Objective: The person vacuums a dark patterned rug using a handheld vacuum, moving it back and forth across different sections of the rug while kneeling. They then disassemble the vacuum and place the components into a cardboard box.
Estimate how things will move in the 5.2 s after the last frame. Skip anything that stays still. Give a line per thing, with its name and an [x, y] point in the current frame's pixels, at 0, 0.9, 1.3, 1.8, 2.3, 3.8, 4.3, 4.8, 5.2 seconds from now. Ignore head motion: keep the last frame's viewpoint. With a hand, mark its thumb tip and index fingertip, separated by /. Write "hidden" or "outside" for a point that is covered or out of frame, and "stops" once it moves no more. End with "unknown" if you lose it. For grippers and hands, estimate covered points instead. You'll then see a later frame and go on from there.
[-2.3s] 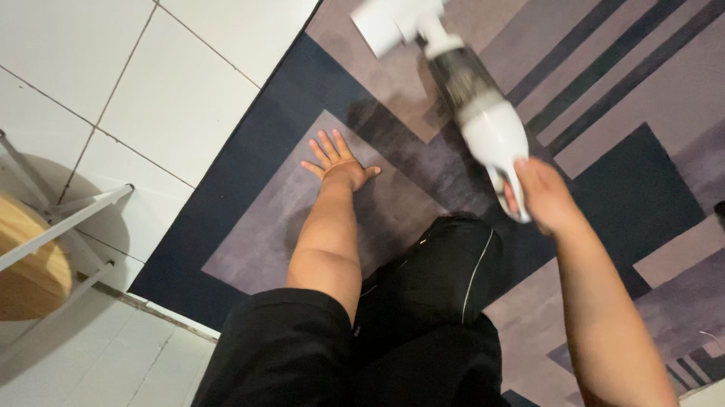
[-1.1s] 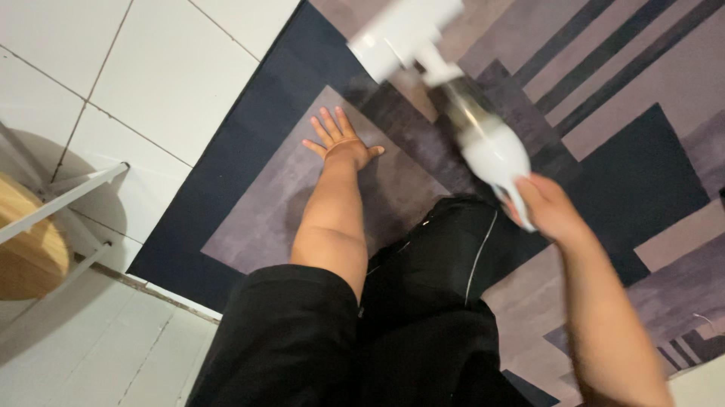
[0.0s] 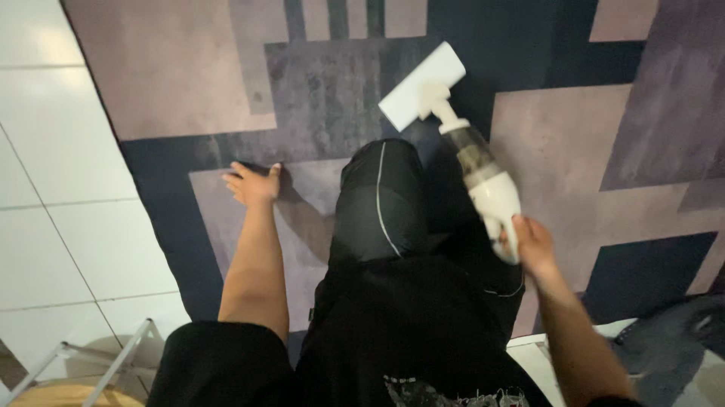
white handheld vacuum: [478, 163] [436, 102] [447, 144] [441, 69] outside hidden [513, 101] [491, 128] outside
left hand: [279, 166]/[230, 164] [465, 129]/[403, 104] [468, 174]/[411, 152] [335, 141]/[300, 137] [302, 142]/[251, 163] [317, 142]/[256, 165] [315, 141]/[254, 161] [409, 93]/[340, 81] [406, 97]/[338, 85]
right hand: [517, 217]/[505, 230] [457, 171]/[446, 175] [464, 212]/[455, 220] [451, 140]/[439, 149] [439, 32]/[425, 49] unknown

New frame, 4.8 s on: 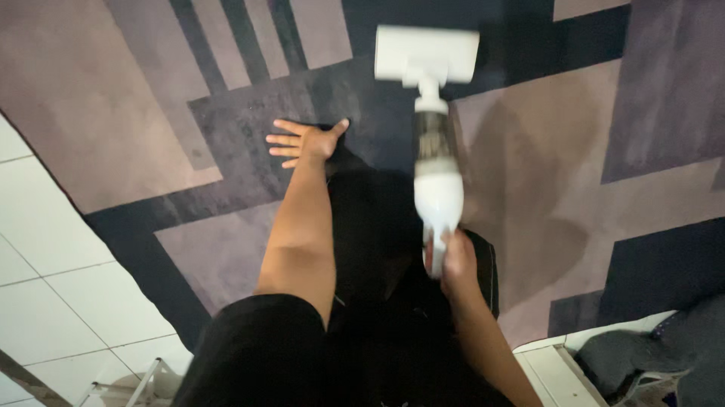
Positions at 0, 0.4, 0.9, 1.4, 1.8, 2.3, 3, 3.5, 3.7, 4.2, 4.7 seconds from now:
white handheld vacuum: [435, 151] outside outside [489, 61] [470, 187] outside [557, 45] [530, 171] [520, 234] [520, 216] [624, 61]
left hand: [348, 123]/[273, 123] [346, 126]/[272, 127] [346, 126]/[271, 128] [348, 126]/[270, 124] [347, 124]/[272, 123] [347, 127]/[271, 126] [346, 128]/[268, 127] [318, 151]/[268, 125] [343, 142]/[307, 116] [428, 148]/[371, 110] [434, 147]/[373, 109]
right hand: [446, 232]/[433, 237] [493, 5]/[471, 16] outside [506, 150]/[487, 155] [484, 259]/[469, 262] [529, 33]/[509, 46] [565, 27]/[545, 43] [554, 235]/[539, 245] [537, 292]/[524, 299] [523, 282]/[509, 286] [633, 96]/[609, 104]

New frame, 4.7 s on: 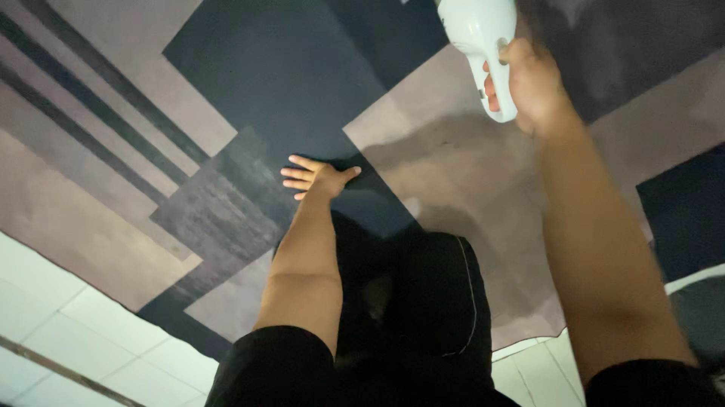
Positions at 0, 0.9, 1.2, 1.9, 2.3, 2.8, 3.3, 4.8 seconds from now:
white handheld vacuum: [477, 17] [496, 322] [471, 338] [584, 215] [665, 113] outside outside outside
left hand: [359, 169]/[288, 160] [264, 252]/[229, 217] [269, 264]/[231, 230] [413, 191]/[385, 142] [529, 62]/[444, 50] [508, 70]/[427, 62] [519, 68]/[436, 60] [534, 58]/[450, 53]
right hand: [507, 49]/[488, 67] [497, 379]/[482, 376] [456, 386]/[443, 382] [553, 276]/[536, 272] [625, 191]/[608, 183] outside outside outside

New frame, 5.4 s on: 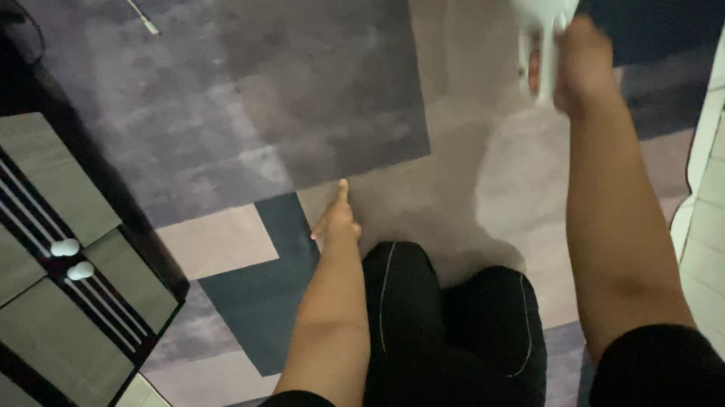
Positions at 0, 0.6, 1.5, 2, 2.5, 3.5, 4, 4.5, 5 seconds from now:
white handheld vacuum: [544, 16] [475, 204] outside outside outside outside outside [680, 89] outside
left hand: [342, 176]/[315, 223] [334, 177]/[323, 234] [441, 94]/[372, 140] [443, 96]/[370, 141] [443, 100]/[370, 142] [440, 103]/[369, 143] [441, 96]/[368, 141] [421, 146]/[382, 137] [301, 273]/[276, 255]
right hand: [567, 19]/[542, 33] [473, 289]/[458, 279] outside/[626, 1] outside [709, 1]/[672, 43] outside [723, 62]/[673, 85] [663, 159]/[617, 165] outside/[693, 50]

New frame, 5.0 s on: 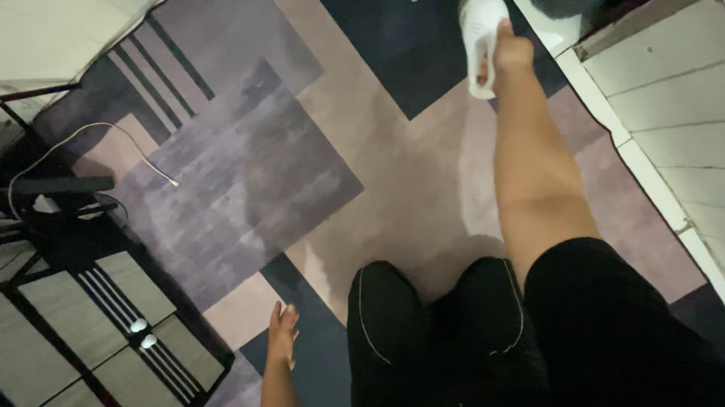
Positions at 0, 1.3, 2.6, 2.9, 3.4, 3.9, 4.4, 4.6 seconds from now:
white handheld vacuum: [483, 16] [618, 291] [617, 341] [609, 375] [619, 329] [626, 302] [613, 301] [602, 316]
left hand: [289, 305]/[278, 302] [545, 293]/[530, 254] [619, 391]/[603, 343] outside/[599, 363] [634, 368]/[609, 327] [636, 346]/[628, 293] [601, 343]/[586, 304] [587, 359]/[571, 313]
right hand: [505, 18]/[486, 44] [647, 346]/[620, 357] [647, 405]/outside outside [618, 387]/[599, 388] [628, 353]/[601, 353] [600, 359]/[580, 360] [582, 372]/[565, 371]

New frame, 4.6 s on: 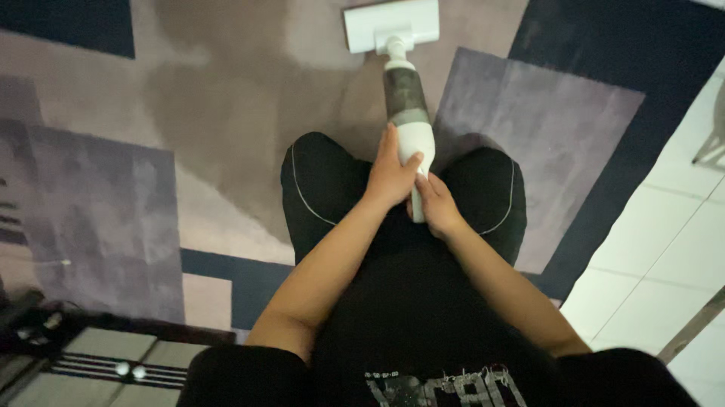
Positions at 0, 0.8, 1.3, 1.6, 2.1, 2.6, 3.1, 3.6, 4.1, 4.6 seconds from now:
white handheld vacuum: [407, 106] [532, 98] [581, 219] [610, 154] [666, 113] [574, 261] [630, 225] outside [626, 200] [620, 257]
left hand: [420, 157]/[389, 125] [549, 149]/[511, 89] [599, 271]/[583, 207] [603, 198]/[622, 135] [641, 161]/[665, 89] [570, 309]/[580, 250] [603, 261]/[641, 214] [687, 148]/outside [598, 231]/[624, 212] [616, 302]/[644, 265]
right hand: [416, 173]/[406, 183] [569, 146]/[565, 166] [569, 279]/[549, 284] [580, 205]/[559, 207] [640, 163]/[611, 169] [556, 311]/[534, 316] [608, 273]/[584, 278] [717, 162]/[678, 174] [612, 244]/[589, 258] [631, 304]/[613, 321]

